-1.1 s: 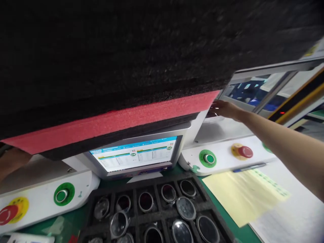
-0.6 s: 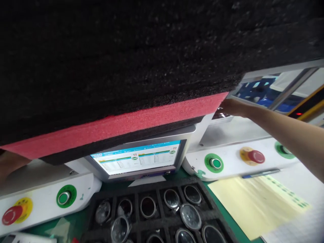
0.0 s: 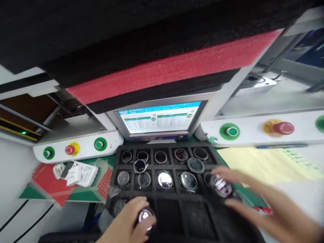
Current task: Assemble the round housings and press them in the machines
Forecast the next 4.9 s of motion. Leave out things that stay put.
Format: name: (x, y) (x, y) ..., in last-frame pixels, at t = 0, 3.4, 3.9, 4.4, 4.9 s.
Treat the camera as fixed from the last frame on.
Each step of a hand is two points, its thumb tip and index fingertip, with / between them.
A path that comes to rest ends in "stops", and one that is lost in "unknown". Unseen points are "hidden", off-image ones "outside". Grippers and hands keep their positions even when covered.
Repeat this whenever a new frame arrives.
round black watch housing: (146, 218) hidden hidden hidden outside
round black watch housing: (221, 186) hidden hidden hidden (198, 230)
round black watch housing: (196, 165) hidden hidden (257, 66) (257, 79)
right hand: (233, 195)/(221, 171) (243, 60)/(245, 66) (243, 65)/(244, 68) (248, 65)/(253, 64) (157, 145)/(160, 139)

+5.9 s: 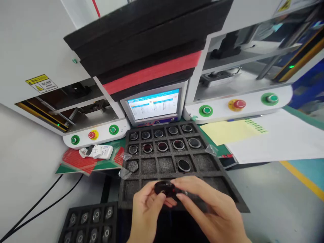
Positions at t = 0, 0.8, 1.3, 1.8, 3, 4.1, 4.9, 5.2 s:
round black watch housing: (165, 189) (158, 217) (157, 217) (159, 217) (172, 196) (174, 189) (175, 194) (176, 194)
clear protective film: (210, 150) (210, 150) (210, 150) (210, 150) (210, 150) (185, 207) (180, 204) (181, 201)
left hand: (165, 189)/(170, 187) (159, 223)/(163, 212) (159, 223)/(165, 213) (159, 223)/(166, 217) (167, 196)/(169, 192) (178, 189)/(180, 189) (174, 195)/(180, 191) (172, 195)/(175, 196)
right hand: (181, 193)/(175, 190) (169, 216)/(169, 218) (167, 217)/(168, 218) (170, 220)/(171, 227) (187, 202)/(178, 202) (187, 197)/(193, 183) (183, 197)/(188, 179) (196, 185)/(205, 170)

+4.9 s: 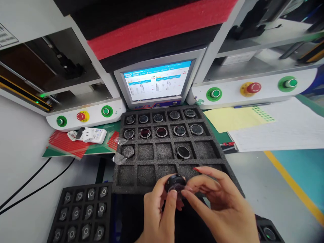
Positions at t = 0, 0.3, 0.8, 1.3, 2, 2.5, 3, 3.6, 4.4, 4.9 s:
round black watch housing: (175, 184) (176, 184) (208, 149) (207, 147) stops
round black watch housing: (183, 153) (183, 153) (183, 153) (183, 149) (182, 144) (186, 188) (178, 213) (174, 213) (172, 214) (163, 208)
left hand: (175, 187)/(180, 180) (173, 186)/(174, 185) (209, 145)/(210, 151) (207, 151)/(209, 146) (181, 147)/(183, 148) (191, 192)/(182, 190) (184, 220)/(183, 209) (178, 214)/(177, 207) (176, 216)/(177, 207) (168, 210)/(163, 202)
right hand: (185, 187)/(193, 169) (200, 174)/(213, 159) (241, 177)/(249, 168) (245, 175)/(252, 167) (246, 182)/(256, 173) (205, 193)/(223, 177) (197, 215)/(226, 201) (191, 210)/(209, 193) (192, 212)/(205, 202) (182, 210)/(187, 205)

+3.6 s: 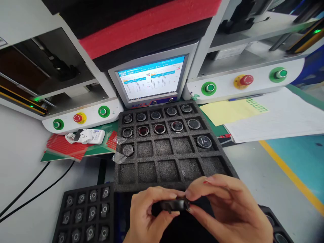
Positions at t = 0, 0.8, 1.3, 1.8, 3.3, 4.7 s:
round black watch housing: (175, 205) (172, 205) (164, 201) (108, 175) (115, 190) (159, 181)
clear protective film: (119, 158) (119, 158) (119, 158) (119, 158) (119, 190) (160, 183)
left hand: (179, 206)/(178, 199) (177, 208)/(178, 199) (169, 202)/(164, 195) (109, 174)/(112, 173) (104, 183)/(131, 193) (154, 174)/(161, 183)
right hand: (191, 201)/(207, 182) (192, 203)/(204, 191) (183, 201)/(187, 195) (164, 192)/(166, 184) (116, 183)/(123, 160) (169, 178)/(178, 160)

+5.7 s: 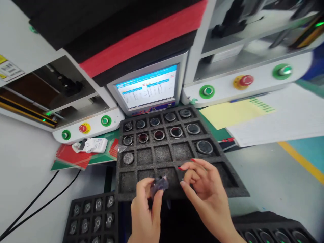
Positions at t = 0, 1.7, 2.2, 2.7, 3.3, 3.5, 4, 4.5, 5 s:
round black watch housing: (159, 187) hidden hidden (185, 154) stops
clear protective film: hidden (111, 207) (113, 206) (105, 208) (141, 208) (145, 211) (152, 219) (153, 222) (151, 221)
left hand: (161, 185)/(159, 180) (104, 218)/(103, 218) (110, 200)/(109, 200) (103, 206)/(103, 211) (143, 205)/(134, 218) (148, 209)/(141, 214) (152, 211)/(150, 216) (158, 213)/(154, 217) (155, 210)/(150, 213)

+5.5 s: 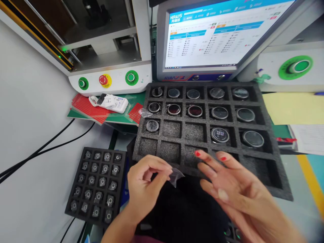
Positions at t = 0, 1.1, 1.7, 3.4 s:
clear protective film: (175, 177) (172, 175) (138, 138) (135, 136)
left hand: (172, 172)/(176, 178) (169, 173)/(173, 178) (138, 134)/(139, 135) (107, 166)/(107, 171)
right hand: (209, 181)/(217, 158) (176, 172)/(186, 160) (146, 135)/(144, 125) (159, 170)/(161, 159)

